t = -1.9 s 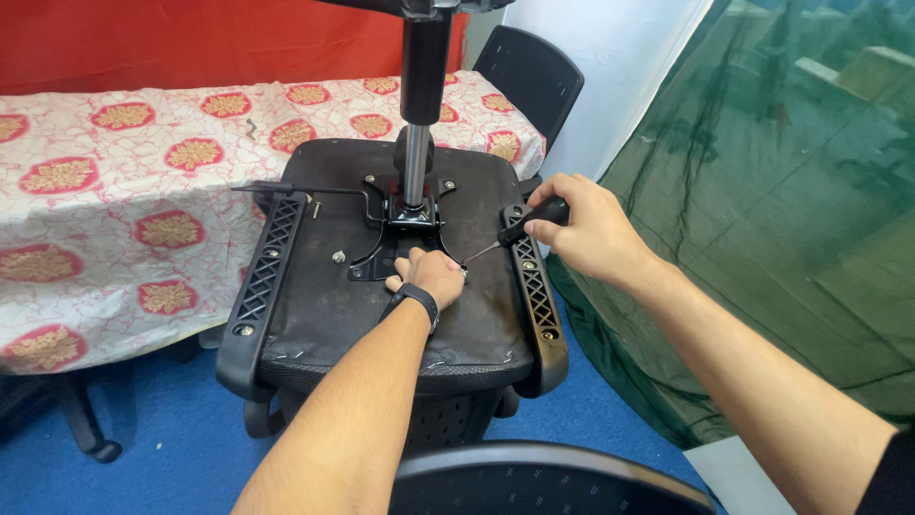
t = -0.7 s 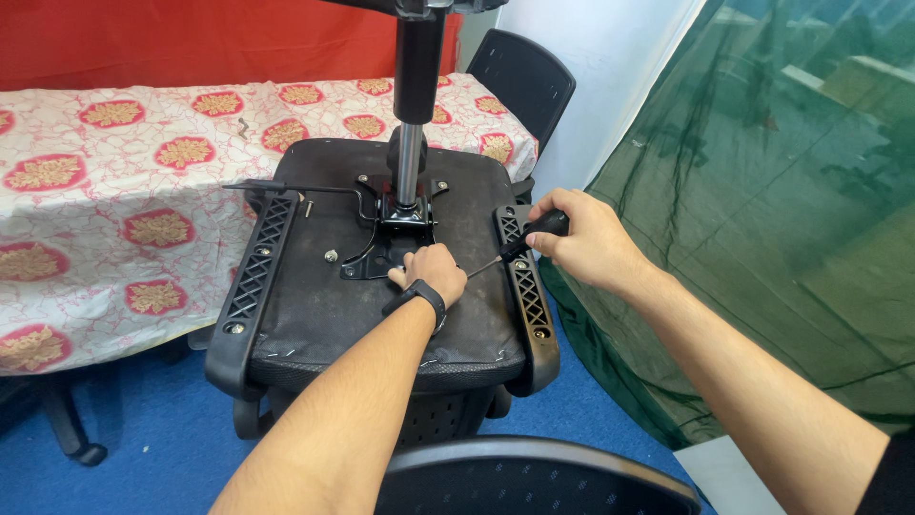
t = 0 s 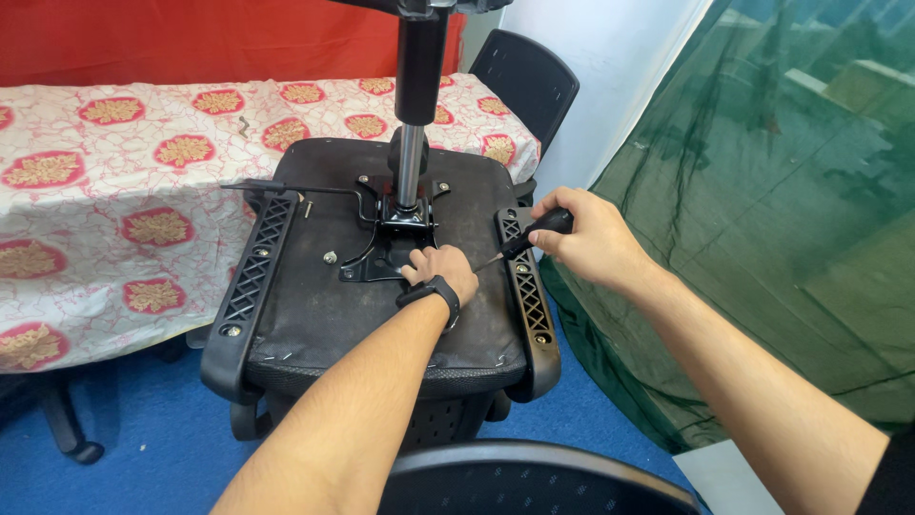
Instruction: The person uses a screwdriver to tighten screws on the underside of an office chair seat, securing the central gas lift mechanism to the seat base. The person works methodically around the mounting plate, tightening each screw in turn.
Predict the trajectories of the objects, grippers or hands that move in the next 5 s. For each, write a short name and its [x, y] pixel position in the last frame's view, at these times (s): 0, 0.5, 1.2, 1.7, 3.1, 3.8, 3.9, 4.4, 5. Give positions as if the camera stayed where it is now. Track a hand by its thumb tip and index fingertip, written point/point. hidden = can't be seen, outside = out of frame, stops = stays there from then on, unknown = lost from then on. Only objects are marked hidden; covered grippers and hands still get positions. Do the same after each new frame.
black-handled screwdriver: [518, 245] [520, 244] [517, 246] [519, 245] [499, 234] [498, 235] [497, 235] [492, 234] [486, 233]
right hand: [534, 237]/[540, 219] [535, 238]/[541, 219] [531, 239]/[538, 224] [533, 239]/[541, 223] [511, 225]/[519, 204] [504, 225]/[515, 204] [503, 224]/[513, 203] [486, 206]/[519, 171] [484, 224]/[488, 175]

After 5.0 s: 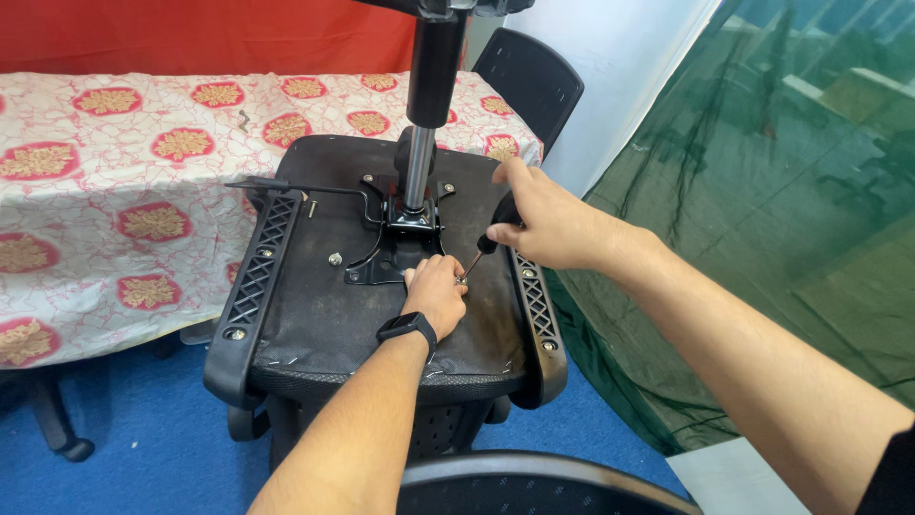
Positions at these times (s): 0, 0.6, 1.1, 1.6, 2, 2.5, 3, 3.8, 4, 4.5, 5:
black-handled screwdriver: [490, 239] [486, 241] [506, 226] [540, 271] [534, 298] [533, 303] [535, 299] [516, 322] [508, 337] [503, 324] [488, 328]
black office chair with gas lift and armrests: [397, 253] [397, 253] [397, 253] [397, 253] [397, 253] [397, 253] [397, 253] [390, 260] [389, 261] [399, 267] [401, 274]
metal screw with washer: [462, 280] [462, 280] [455, 273] [454, 273] [421, 275] [372, 276] [312, 278] stops
left hand: [463, 289]/[461, 277] [461, 289]/[460, 275] [459, 283]/[456, 268] [451, 280]/[446, 265] [433, 286]/[433, 274] [352, 298]/[335, 271] [482, 332]/[476, 310] [471, 351]/[465, 322] [461, 362]/[458, 330] [437, 374]/[443, 343] [414, 373]/[413, 338]
right hand: [488, 230]/[494, 180] [493, 237]/[492, 178] [534, 220]/[530, 203] [555, 288]/[554, 279] [544, 314]/[530, 308] [543, 310]/[540, 311] [546, 313]/[554, 315] [524, 354]/[542, 338] [524, 364]/[537, 350] [539, 356]/[495, 306] [522, 383]/[497, 315]

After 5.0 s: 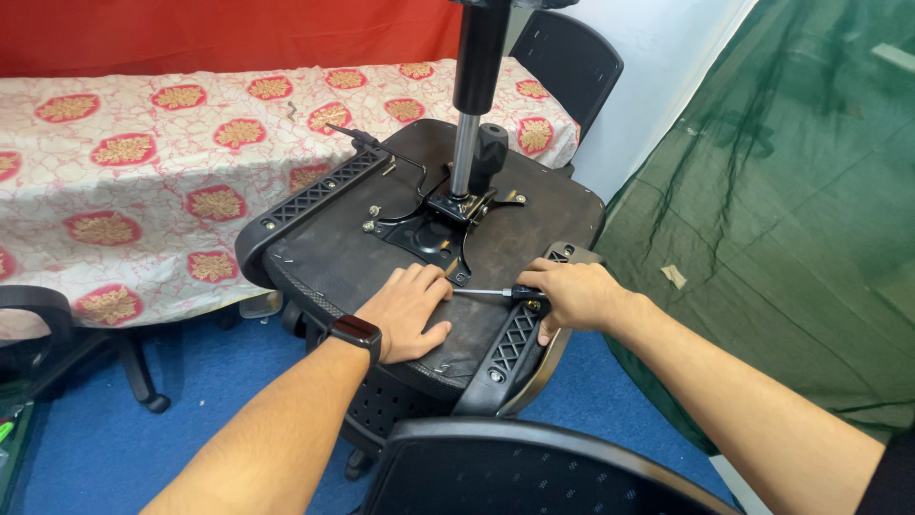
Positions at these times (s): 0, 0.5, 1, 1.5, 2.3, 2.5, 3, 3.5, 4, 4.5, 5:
black-handled screwdriver: [515, 293] [490, 309] [450, 324] [472, 303] [589, 212] [584, 217] [579, 220] [571, 218] [575, 218] [569, 215] [569, 214]
metal screw with washer: [520, 199] [520, 199] [520, 199] [520, 199] [520, 199] [520, 264] [522, 269] [523, 268] [524, 267] [523, 265] [526, 258]
left hand: [445, 330]/[444, 299] [422, 317]/[420, 280] [399, 316]/[400, 281] [424, 298]/[398, 263] [423, 300]/[422, 250] [421, 292]/[423, 250] [434, 300]/[422, 251] [528, 377]/[510, 327] [523, 365]/[513, 319] [524, 363]/[510, 321] [529, 352]/[518, 312]
right hand: [546, 344]/[523, 281] [512, 371]/[509, 301] [454, 398]/[478, 329] [473, 320]/[492, 326] [600, 198]/[611, 181] [595, 202]/[605, 187] [576, 182]/[618, 184] [580, 213]/[571, 197] [577, 193]/[591, 178] [564, 183]/[598, 173] [570, 193]/[589, 175]

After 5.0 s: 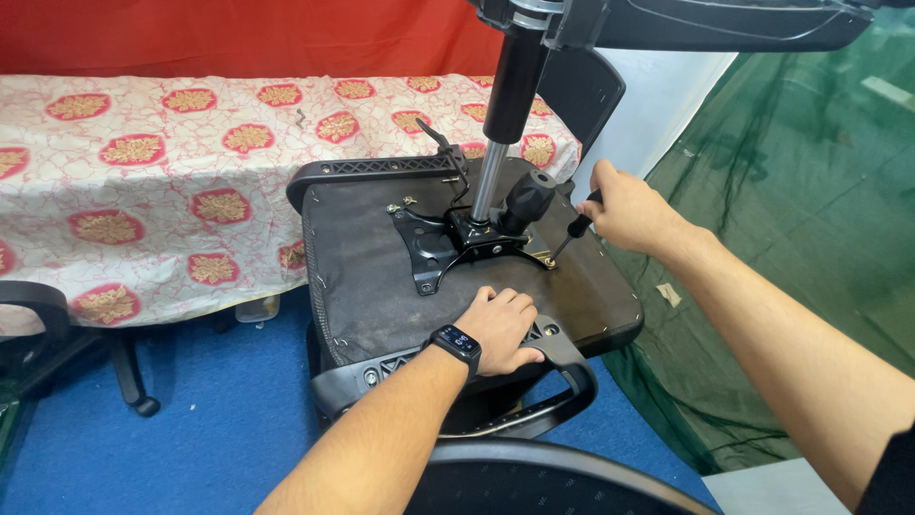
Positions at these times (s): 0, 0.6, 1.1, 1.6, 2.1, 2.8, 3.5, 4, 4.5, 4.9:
black-handled screwdriver: [579, 226] [574, 224] [568, 224] [568, 228] [574, 242] [575, 252] [576, 259] stops
black office chair with gas lift and armrests: [459, 250] [459, 250] [456, 249] [459, 256] [456, 264] stops
metal screw with washer: [550, 263] [551, 261] [549, 263] [550, 274] [546, 296] [543, 301] stops
left hand: [540, 358]/[528, 319] [542, 358]/[532, 319] [531, 363]/[534, 319] [515, 371]/[529, 323] [468, 367]/[495, 337] [525, 331]/[529, 296] [524, 323]/[532, 301] [525, 314]/[532, 302] stops
right hand: [581, 206]/[599, 190] [570, 210]/[587, 178] [572, 213]/[573, 192] [580, 216]/[567, 204] [571, 206]/[592, 200] [580, 242]/[574, 228] [586, 233]/[599, 225] [574, 257]/[571, 232] [591, 257]/[568, 219] [588, 264]/[587, 214]

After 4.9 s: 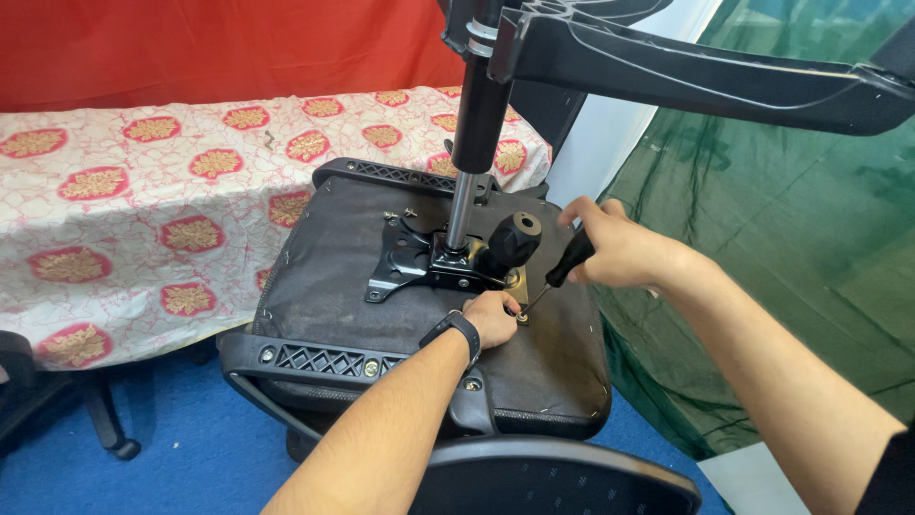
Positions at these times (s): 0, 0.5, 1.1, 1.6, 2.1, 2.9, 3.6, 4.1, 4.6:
right hand: [566, 272]/[562, 220] [571, 245]/[602, 232] [569, 270]/[551, 234] [570, 246]/[603, 230] [570, 245]/[597, 243] [567, 250]/[571, 243] [552, 247]/[564, 211] [565, 241]/[583, 240] [560, 266]/[542, 245]

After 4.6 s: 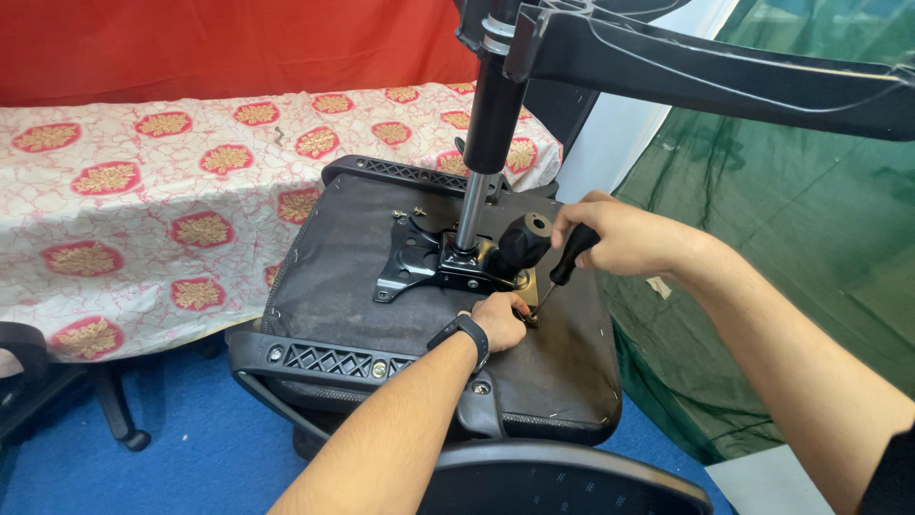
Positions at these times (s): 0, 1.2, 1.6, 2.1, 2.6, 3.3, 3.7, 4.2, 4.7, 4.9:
right hand: [571, 266]/[553, 245] [568, 247]/[598, 220] [571, 237]/[600, 239] [561, 269]/[545, 222] [578, 243]/[594, 243] [577, 235]/[607, 245] [581, 253]/[609, 235] [575, 243]/[589, 244] [560, 240]/[581, 243] [559, 239]/[581, 242]

